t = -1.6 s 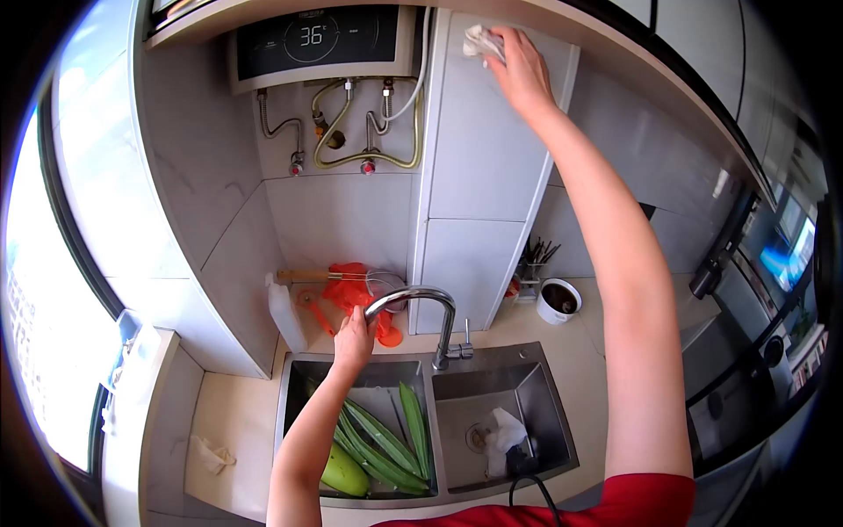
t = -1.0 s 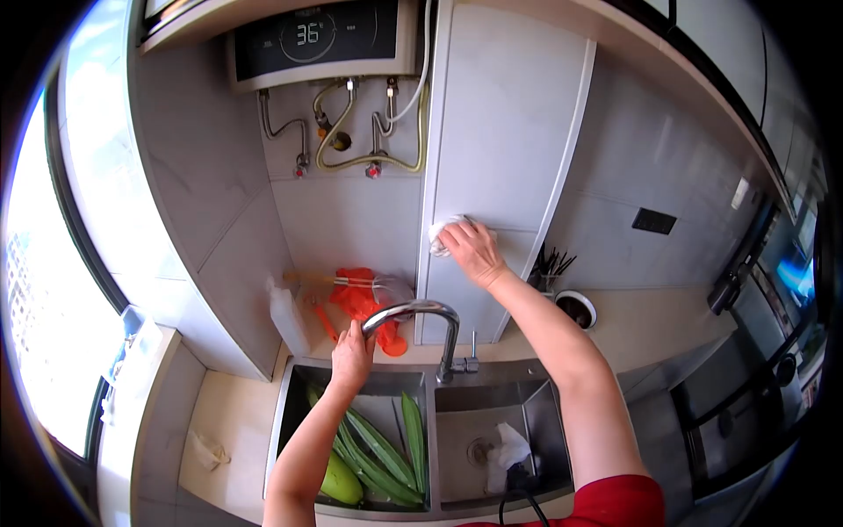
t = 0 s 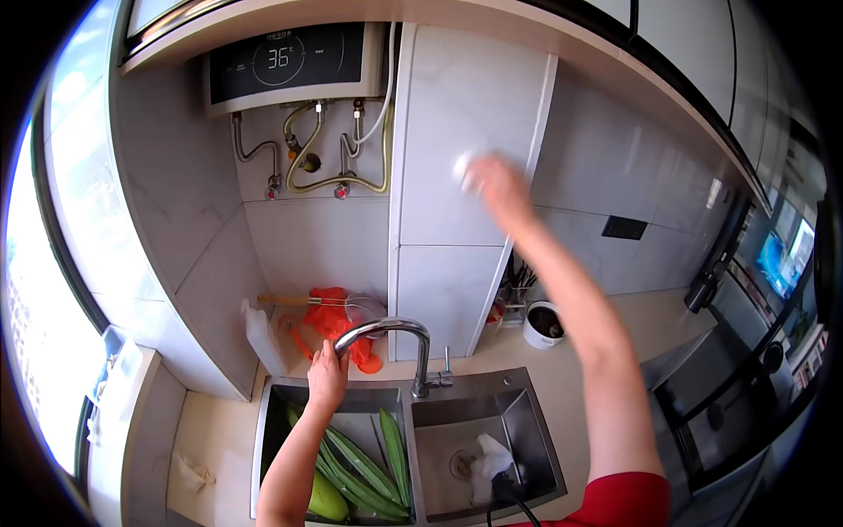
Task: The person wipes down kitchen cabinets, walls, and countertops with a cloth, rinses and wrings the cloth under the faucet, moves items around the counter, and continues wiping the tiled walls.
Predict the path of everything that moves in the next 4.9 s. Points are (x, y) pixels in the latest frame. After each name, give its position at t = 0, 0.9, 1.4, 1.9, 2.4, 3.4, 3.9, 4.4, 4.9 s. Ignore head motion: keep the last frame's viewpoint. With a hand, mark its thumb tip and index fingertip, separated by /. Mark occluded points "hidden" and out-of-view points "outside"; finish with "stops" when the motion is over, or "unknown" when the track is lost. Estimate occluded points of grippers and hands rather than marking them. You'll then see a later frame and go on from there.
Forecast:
white wiping cloth: (466, 169) (528, 77) (529, 71) (463, 71) (527, 107) (497, 237) (487, 189) (408, 320) (468, 231)
left hand: (347, 353)/(334, 350) (346, 353)/(333, 349) (346, 356)/(332, 351) (348, 362)/(333, 360) (347, 360)/(333, 358) (346, 342)/(335, 337) (348, 353)/(336, 348) (362, 386)/(348, 378) (356, 374)/(344, 368)
right hand: (475, 173)/(474, 171) (520, 71)/(530, 62) (516, 70)/(512, 63) (452, 94)/(446, 73) (524, 121)/(535, 104) (493, 253)/(498, 235) (478, 200)/(485, 171) (416, 334)/(406, 325) (463, 261)/(460, 246)

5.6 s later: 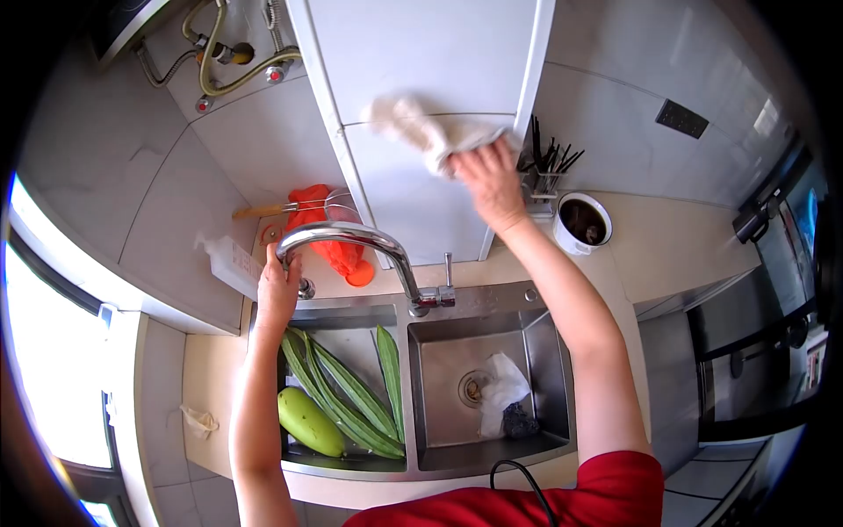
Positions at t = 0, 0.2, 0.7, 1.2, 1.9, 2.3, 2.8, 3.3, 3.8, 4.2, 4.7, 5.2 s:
white wiping cloth: (432, 134) (438, 220) (469, 299) (502, 272) (420, 274) (519, 270) (434, 348) (397, 431) (331, 461) (434, 454) (457, 439) (464, 421)
chrome faucet lever: (448, 274) (448, 274) (447, 265) (446, 268) (452, 306) stops
steel wool scrubber: (519, 422) (519, 422) (519, 422) (519, 422) (519, 422) (519, 422) (519, 422) (519, 422) (519, 422) (512, 421) (526, 399) (482, 262)
left hand: (296, 256)/(284, 249) (298, 263)/(286, 247) (454, 281)/(446, 258) (459, 269)/(446, 267) (421, 343)/(435, 324) (333, 385)/(340, 380) (377, 400)/(376, 386) (212, 421)/(213, 413) (330, 433)/(350, 433) (448, 429)/(451, 421) (461, 414)/(450, 405) (454, 414)/(452, 398)
right hand: (465, 167)/(450, 150) (451, 232)/(439, 223) (467, 320)/(457, 303) (500, 296)/(506, 271) (448, 284)/(431, 273) (531, 298)/(528, 278) (430, 349)/(426, 348) (403, 442)/(394, 442) (323, 487)/(323, 470) (510, 438)/(520, 420) (533, 407)/(531, 397) (492, 278)/(479, 265)

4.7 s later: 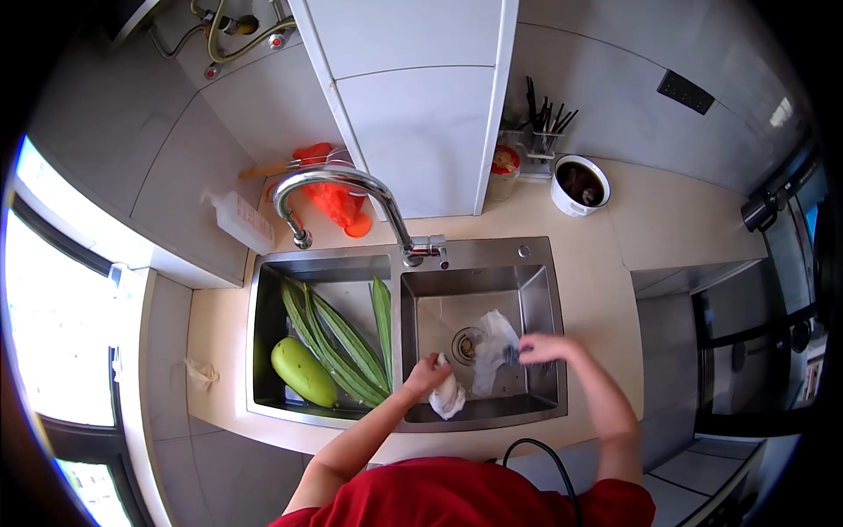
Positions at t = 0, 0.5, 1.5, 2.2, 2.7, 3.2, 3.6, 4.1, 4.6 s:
white wiping cloth: (447, 394) (454, 376) (454, 376) (454, 376) (454, 376) (466, 375) (473, 374) (492, 233) (436, 219)
steel wool scrubber: (514, 354) (475, 216) (410, 220) (414, 221) (407, 219) (532, 259) (522, 318) (508, 381) (508, 381)
left hand: (449, 366)/(440, 357) (439, 362)/(438, 346) (378, 345)/(386, 343) (404, 356)/(413, 354) (449, 369)/(453, 367) (463, 392)/(470, 380) (465, 370)/(465, 358) (449, 296)/(451, 270) (374, 350)/(378, 345)
right hand: (520, 363)/(519, 354) (484, 230)/(471, 218) (416, 227)/(396, 223) (422, 225)/(406, 222) (412, 226)/(397, 222) (539, 236)/(533, 250) (482, 383)/(483, 350) (513, 240)/(524, 206) (442, 236)/(424, 224)

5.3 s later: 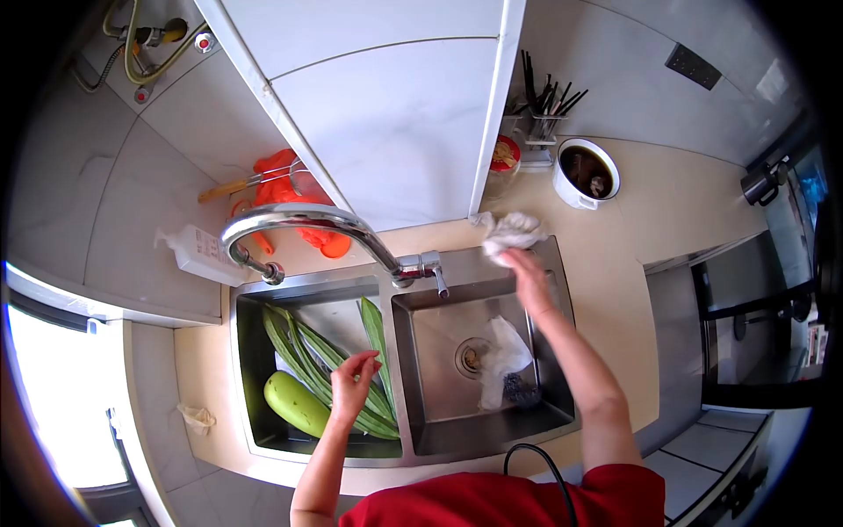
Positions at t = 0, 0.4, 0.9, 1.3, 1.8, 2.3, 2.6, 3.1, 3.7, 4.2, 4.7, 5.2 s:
white wiping cloth: (510, 233) (397, 351) (333, 241) (343, 246) (348, 298) (407, 414) (419, 431) (424, 464) (352, 526) (359, 246) (323, 244) (225, 249)
chrome gooseneck faucet: (303, 215) (303, 215) (303, 215) (303, 215) (303, 215) (303, 215) (303, 215) (303, 215) (303, 215) (278, 207) (274, 214) (278, 217)
left hand: (370, 361)/(375, 353) (372, 334)/(404, 338) (354, 264)/(353, 246) (364, 253)/(364, 243) (384, 305)/(386, 287) (410, 406)/(419, 395) (404, 416)/(410, 398) (396, 447)/(391, 436) (226, 321)/(197, 294) (235, 248)/(224, 238) (239, 253)/(224, 236) (267, 267)/(270, 257)
right hand: (518, 268)/(504, 256) (427, 358)/(409, 348) (418, 385)/(403, 381) (456, 393)/(444, 389) (472, 412)/(459, 408) (423, 419)/(428, 396) (457, 396)/(463, 398) (481, 449)/(478, 413) (294, 440)/(295, 431) (348, 239)/(355, 218) (327, 233)/(326, 204) (226, 254)/(220, 226)

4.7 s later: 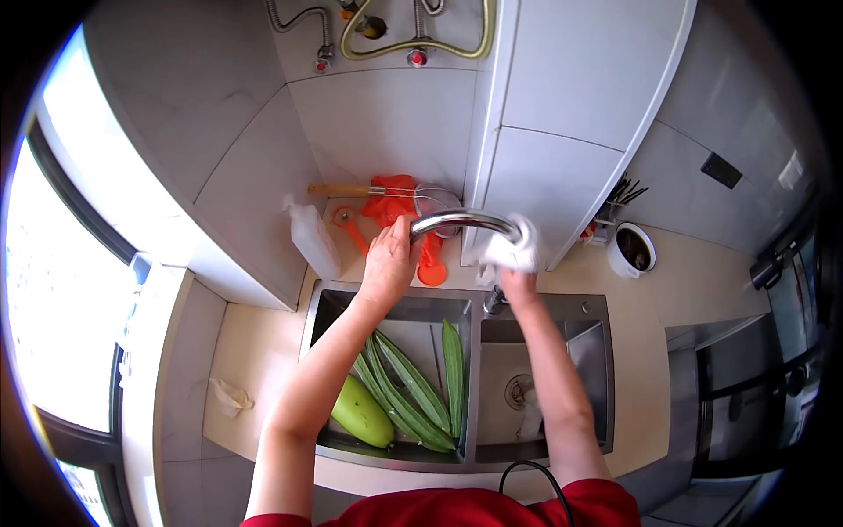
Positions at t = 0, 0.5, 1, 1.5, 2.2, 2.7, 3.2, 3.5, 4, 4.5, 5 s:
white wiping cloth: (511, 249) (465, 226) (506, 274) (588, 346) (540, 394) (517, 404) (505, 420) (407, 369) (295, 330) (278, 246) (290, 236)
chrome gooseneck faucet: (464, 219) (437, 225) (486, 244) (569, 279) (559, 263) stops
left hand: (421, 238)/(411, 221) (411, 263)/(413, 256) (423, 322)/(421, 317) (552, 387)/(562, 358) (509, 374)/(526, 381) (514, 391)/(527, 390) (510, 415)/(489, 395) (366, 353)/(379, 328) (271, 330)/(295, 320) (258, 245)/(268, 235) (274, 234)/(286, 223)
right hand: (500, 245)/(510, 224) (441, 232)/(438, 209) (530, 267)/(518, 262) (615, 340)/(601, 324) (570, 375)/(565, 372) (562, 368)/(553, 373) (516, 413)/(500, 408) (437, 356)/(416, 353) (312, 284)/(311, 268) (302, 205)/(279, 194) (293, 212)/(282, 199)

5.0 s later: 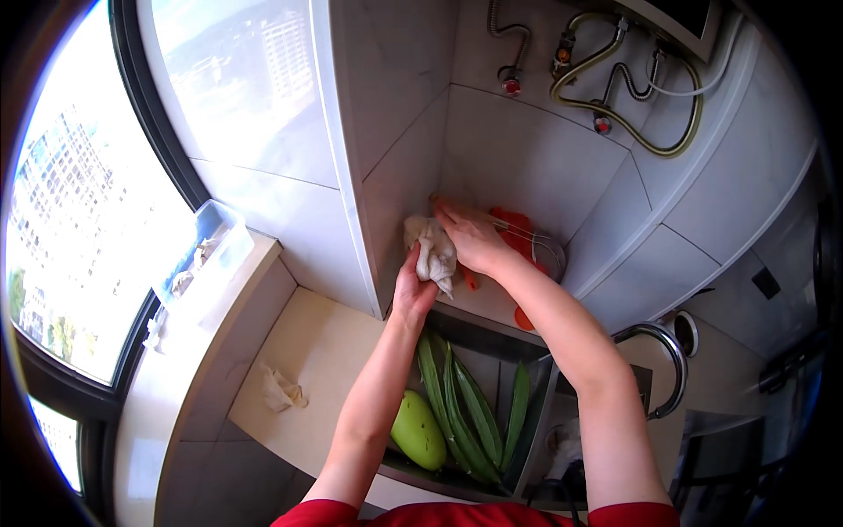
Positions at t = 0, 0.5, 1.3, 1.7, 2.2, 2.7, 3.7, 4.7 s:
white wiping cloth: (432, 250) (445, 326) (589, 446) (588, 445) (585, 442) (592, 447) (583, 439) (596, 440)
left hand: (416, 243)/(429, 234) (429, 310)/(453, 301) (582, 428)/(586, 434) (580, 429)/(580, 433) (579, 419)/(577, 424) (593, 433)/(591, 438) (567, 420)/(573, 425) (591, 419)/(600, 430)
right hand: (453, 230)/(441, 210) (472, 282)/(468, 253) (600, 444)/(599, 446) (604, 435)/(605, 437) (601, 444)/(600, 444) (603, 423)/(603, 424) (606, 437)/(601, 438) (616, 389)/(604, 386)

